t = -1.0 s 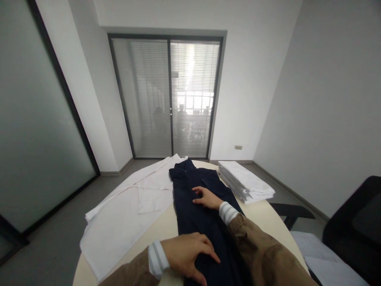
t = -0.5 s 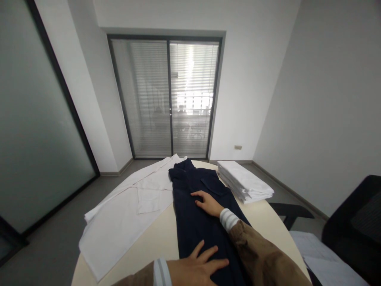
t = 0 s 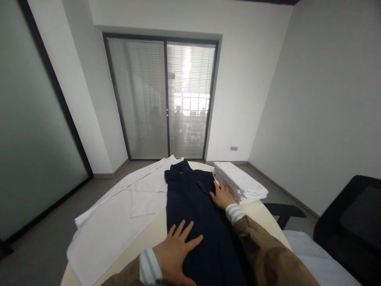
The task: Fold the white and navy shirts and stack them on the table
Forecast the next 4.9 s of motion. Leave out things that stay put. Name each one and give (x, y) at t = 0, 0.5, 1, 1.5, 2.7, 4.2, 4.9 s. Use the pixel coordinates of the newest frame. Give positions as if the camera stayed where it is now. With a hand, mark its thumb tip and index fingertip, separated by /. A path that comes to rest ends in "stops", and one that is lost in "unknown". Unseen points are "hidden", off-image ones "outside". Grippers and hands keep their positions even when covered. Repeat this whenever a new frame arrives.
navy shirt: (199, 220) (199, 220) (199, 221) (196, 221) (192, 223) stops
left hand: outside/(202, 235) (194, 223)/(193, 201) (189, 217)/(193, 205) (189, 219)/(193, 205) (186, 219)/(193, 199) (186, 214)/(190, 200) (186, 207)/(186, 194)
right hand: (211, 192)/(214, 183) (217, 192)/(220, 187) (216, 191)/(216, 185) (204, 191)/(200, 182) (199, 220)/(201, 220) (194, 210)/(196, 212) (200, 200)/(200, 190)

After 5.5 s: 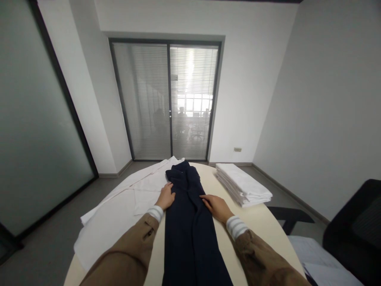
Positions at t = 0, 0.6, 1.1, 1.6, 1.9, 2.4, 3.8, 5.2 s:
left hand: (173, 193)/(173, 185) (180, 210)/(177, 198) (192, 253)/(202, 242) (197, 282)/(207, 267) outside outside (174, 193)/(170, 189) (177, 185)/(179, 178)
right hand: (203, 200)/(199, 197) (196, 210)/(191, 204) (195, 210)/(188, 205) (194, 210)/(190, 208) (195, 210)/(190, 203) (196, 214)/(191, 202) (192, 211)/(190, 208) (196, 182)/(198, 172)

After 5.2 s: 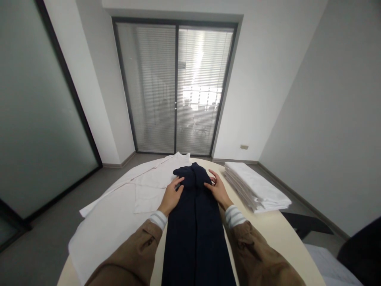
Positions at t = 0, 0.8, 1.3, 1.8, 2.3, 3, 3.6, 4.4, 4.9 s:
navy shirt: (195, 220) (196, 230) (193, 225) (192, 224) (193, 241) (192, 245) (194, 247) (194, 243) (196, 238)
left hand: (182, 185)/(185, 177) (185, 201)/(178, 191) (187, 190)/(183, 178) (181, 184)/(173, 169) (181, 189)/(180, 184) (173, 200)/(171, 200) (177, 203)/(174, 211) (174, 199)/(175, 204) (182, 198)/(180, 183)
right hand: (204, 183)/(207, 171) (207, 212)/(206, 194) (211, 194)/(210, 186) (210, 195)/(211, 188) (211, 222)/(208, 199) (211, 216)/(203, 191) (213, 204)/(220, 208) (211, 203)/(211, 194) (214, 201)/(211, 183)

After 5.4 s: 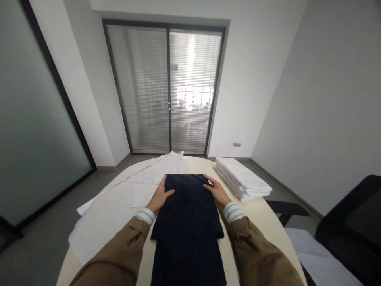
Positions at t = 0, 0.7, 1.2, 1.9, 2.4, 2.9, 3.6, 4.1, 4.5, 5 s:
navy shirt: (188, 222) (188, 225) (191, 219) (192, 223) (193, 223) (195, 221) (195, 211) (194, 210) (196, 208) (195, 203)
right hand: (203, 185)/(203, 176) (202, 191)/(202, 183) (207, 183)/(211, 170) (203, 188)/(204, 192) (205, 192)/(206, 194) (206, 195)/(207, 183) (206, 193)/(206, 179) (206, 197)/(205, 187) (207, 195)/(206, 183) (205, 205)/(207, 189)

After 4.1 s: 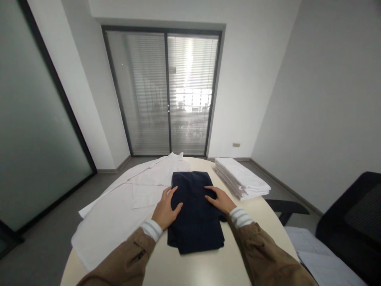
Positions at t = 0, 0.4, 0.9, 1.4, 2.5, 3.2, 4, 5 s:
left hand: (180, 202)/(177, 187) (191, 230)/(190, 206) (187, 218)/(187, 204) (190, 226)/(187, 207) (184, 212)/(184, 202) (184, 211)/(186, 193) (181, 201)/(178, 196) (182, 216)/(186, 198)
right hand: (206, 196)/(205, 186) (206, 195)/(206, 183) (205, 204)/(207, 188) (204, 216)/(202, 204) (209, 210)/(204, 202) (216, 202)/(207, 196) (211, 204)/(208, 184) (209, 213)/(207, 193)

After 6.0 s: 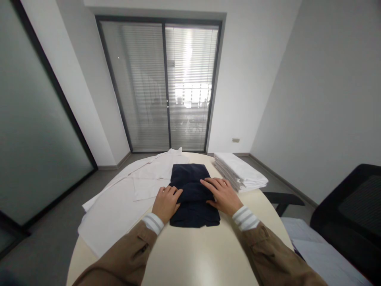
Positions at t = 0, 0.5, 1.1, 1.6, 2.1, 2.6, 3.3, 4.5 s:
navy shirt: (193, 195) (193, 195) (193, 196) (192, 196) (191, 196) (191, 196) (191, 196) (196, 204)
left hand: (179, 201)/(183, 192) (188, 212)/(187, 195) (183, 213)/(185, 213) (186, 232)/(182, 225) (185, 225)/(193, 202) (187, 226)/(191, 201) (189, 215)/(190, 201) (180, 192)/(177, 191)
right hand: (209, 201)/(201, 181) (207, 201)/(208, 196) (205, 217)/(198, 204) (206, 227)/(203, 223) (190, 216)/(186, 197) (180, 186)/(178, 177) (191, 180)/(192, 171) (206, 190)/(204, 184)

